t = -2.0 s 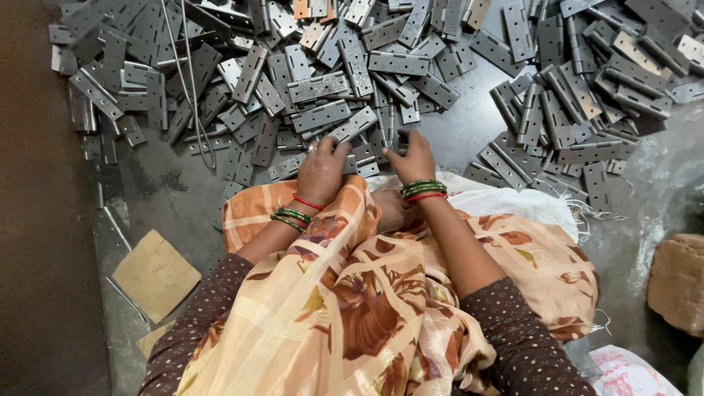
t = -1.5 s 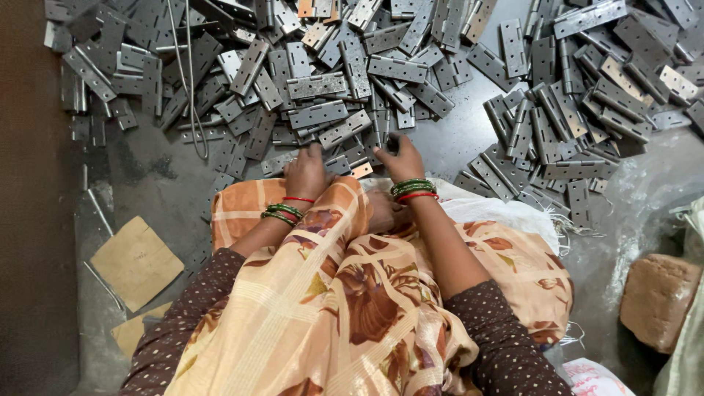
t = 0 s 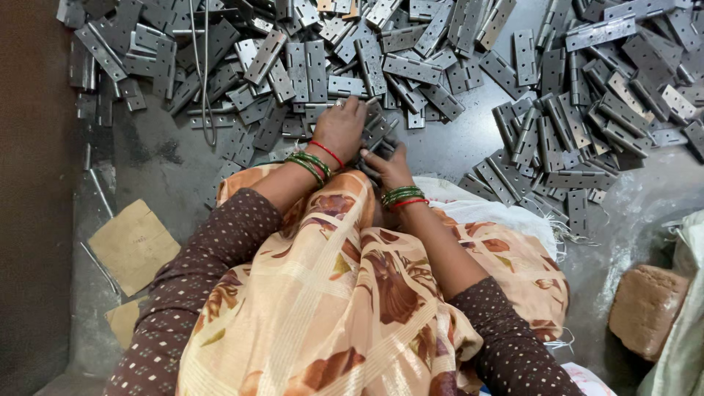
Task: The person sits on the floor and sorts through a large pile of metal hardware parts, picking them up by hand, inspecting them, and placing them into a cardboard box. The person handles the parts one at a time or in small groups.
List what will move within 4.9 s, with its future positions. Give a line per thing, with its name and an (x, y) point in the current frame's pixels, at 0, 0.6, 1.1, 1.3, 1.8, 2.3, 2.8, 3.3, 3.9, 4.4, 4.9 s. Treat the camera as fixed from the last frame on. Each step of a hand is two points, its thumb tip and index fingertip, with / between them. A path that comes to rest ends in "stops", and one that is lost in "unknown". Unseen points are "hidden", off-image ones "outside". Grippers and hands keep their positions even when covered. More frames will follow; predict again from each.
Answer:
bunch of steel hinges: (376, 139) (364, 154) (373, 145) (372, 145) (375, 139) (377, 136) (381, 132) (385, 140) (506, 130) hidden hidden
left hand: (361, 141)/(358, 112) (363, 145)/(351, 108) (355, 159)/(359, 110) (350, 158)/(361, 115) (362, 154)/(363, 117) (358, 164)/(364, 95) (370, 147)/(371, 104) (370, 150)/(379, 118) (496, 123)/(523, 109) (441, 25)/outside (396, 63)/(394, 22)
right hand: (366, 153)/(383, 140) (366, 160)/(384, 139) (361, 166)/(378, 140) (359, 162)/(382, 141) (359, 159)/(379, 138) (363, 157)/(374, 138) (375, 151)/(388, 122) (403, 148)/(393, 119) (488, 140)/(510, 117) (654, 130)/outside (415, 114)/(456, 73)

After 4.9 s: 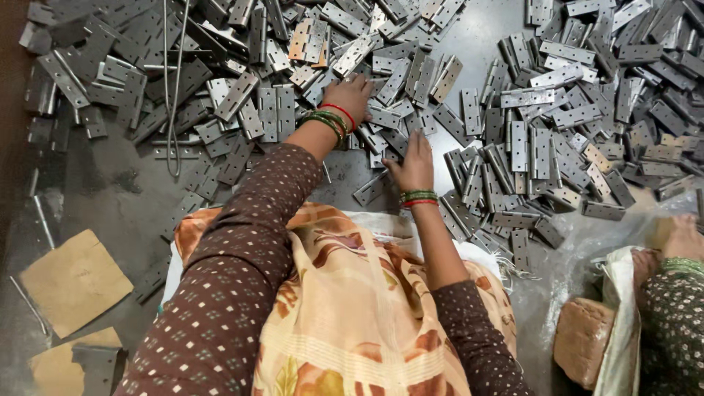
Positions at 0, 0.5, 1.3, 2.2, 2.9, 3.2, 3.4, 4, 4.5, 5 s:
bunch of steel hinges: hidden (382, 125) (374, 126) (384, 131) (379, 147) (384, 171) (391, 169) (533, 166) (544, 90) (544, 90)
left hand: (369, 118)/(368, 86) (361, 127)/(336, 105) (376, 128)/(339, 110) (386, 131)/(367, 103) (374, 168)/(366, 122) (372, 177)/(384, 149) (381, 175)/(387, 149) (439, 174)/(452, 145) (368, 91)/(366, 64) (371, 59)/(377, 31)
right hand: (385, 160)/(418, 128) (388, 138)/(412, 138) (378, 122)/(399, 123) (388, 131)/(411, 124) (377, 163)/(389, 142) (384, 185)/(393, 156) (385, 182)/(395, 163) (555, 169)/(538, 154) (442, 72)/(479, 79) (404, 81)/(449, 63)

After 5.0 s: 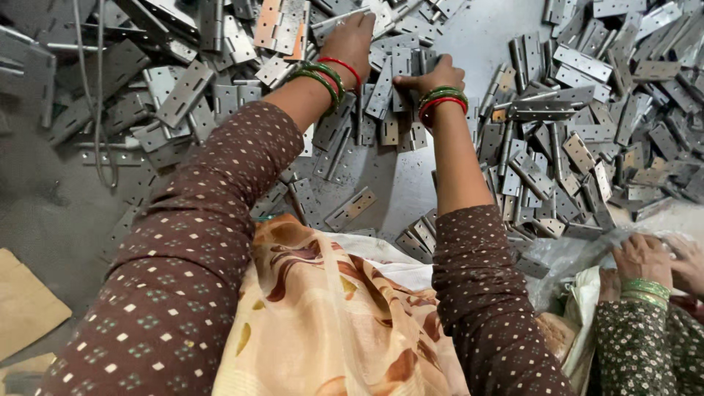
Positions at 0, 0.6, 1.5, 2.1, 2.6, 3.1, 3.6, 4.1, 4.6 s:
bunch of steel hinges: (411, 73) (392, 98) (381, 123) (374, 125) (375, 126) (380, 113) (378, 158) (378, 188) (377, 181)
left hand: (361, 53)/(370, 23) (369, 110)/(371, 54) (362, 133)/(342, 94) (364, 139)/(340, 116) (370, 141)/(337, 120) (380, 138)/(349, 124) (360, 181)/(363, 140) (360, 194)/(382, 165) (355, 185)/(384, 151)
right hand: (395, 81)/(441, 66) (370, 119)/(411, 108) (387, 133)/(425, 129) (384, 131)/(413, 135) (389, 130)/(420, 134) (384, 131)/(394, 127) (378, 181)/(405, 161) (368, 207)/(388, 184) (366, 204)/(384, 176)

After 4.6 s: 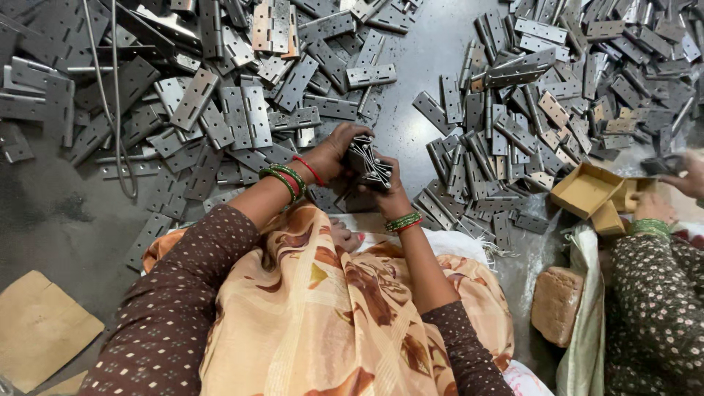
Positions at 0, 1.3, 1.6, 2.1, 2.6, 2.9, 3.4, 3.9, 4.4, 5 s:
bunch of steel hinges: (368, 164) (502, 128) hidden hidden hidden hidden hidden hidden hidden hidden
bunch of steel hinges: hidden hidden hidden hidden (335, 66) (342, 83) (333, 93) (336, 93) (332, 93) (329, 92)
left hand: (348, 171)/(371, 133) (507, 121)/(513, 71) (401, 94)/(408, 66) (278, 44)/(280, 17) (297, 86)/(293, 62) (282, 70)/(285, 61) (293, 64)/(278, 43) (262, 5)/outside (297, 55)/(303, 50) (313, 77)/(307, 45)
right hand: (362, 189)/(376, 159) (490, 137)/(492, 127) (533, 104)/(532, 116) (326, 79)/(337, 38) (342, 73)/(342, 47) (351, 89)/(357, 76) (332, 96)/(341, 93) (329, 94)/(339, 93) (330, 92)/(336, 94) (331, 88)/(338, 95)

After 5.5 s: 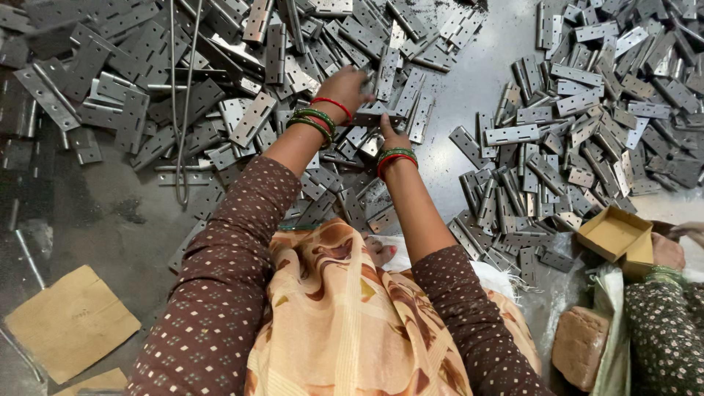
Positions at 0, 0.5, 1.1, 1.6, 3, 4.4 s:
bunch of steel hinges: (371, 125) (362, 126) (354, 130) (362, 135) (377, 177) (552, 136)
left hand: (368, 104)/(364, 81) (337, 83)/(340, 79) (339, 92)/(339, 88) (334, 118)/(339, 97) (363, 188)/(361, 157) (313, 139)/(306, 120)
right hand: (384, 115)/(390, 131) (376, 105)/(382, 130) (362, 124)/(393, 133) (362, 147)/(388, 141) (367, 193)/(384, 182) (537, 145)/(520, 145)

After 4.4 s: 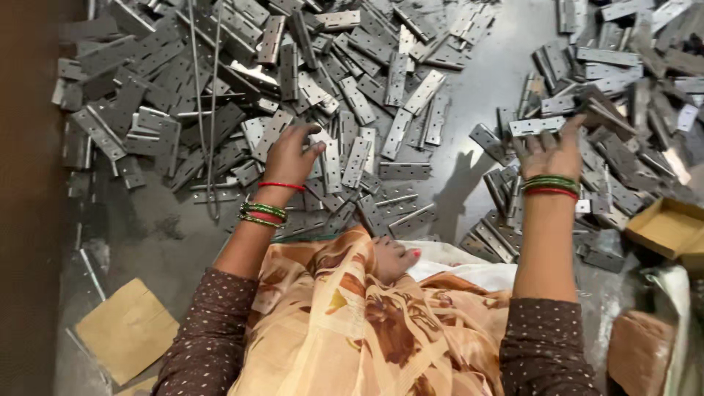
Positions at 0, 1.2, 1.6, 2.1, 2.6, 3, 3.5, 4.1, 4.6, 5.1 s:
bunch of steel hinges: hidden (318, 143) (317, 139) (323, 146) (328, 146) (337, 157) (342, 171) stops
left hand: (325, 145)/(317, 127) (321, 175)/(288, 140) (322, 166)/(288, 135) (327, 172)/(291, 138) (323, 163)/(304, 142) (332, 182)/(295, 143) (340, 198)/(324, 156) (342, 192)/(335, 156) (352, 188)/(338, 151) (344, 189)/(337, 155)
right hand: (583, 125)/(567, 124) (329, 164)/(361, 134) (331, 149)/(360, 138) (331, 154)/(351, 143) (328, 164)/(343, 149) (333, 182)/(345, 157) (340, 195)/(357, 160) (349, 193)/(353, 160) (354, 192)/(358, 156) (352, 190)/(357, 149)

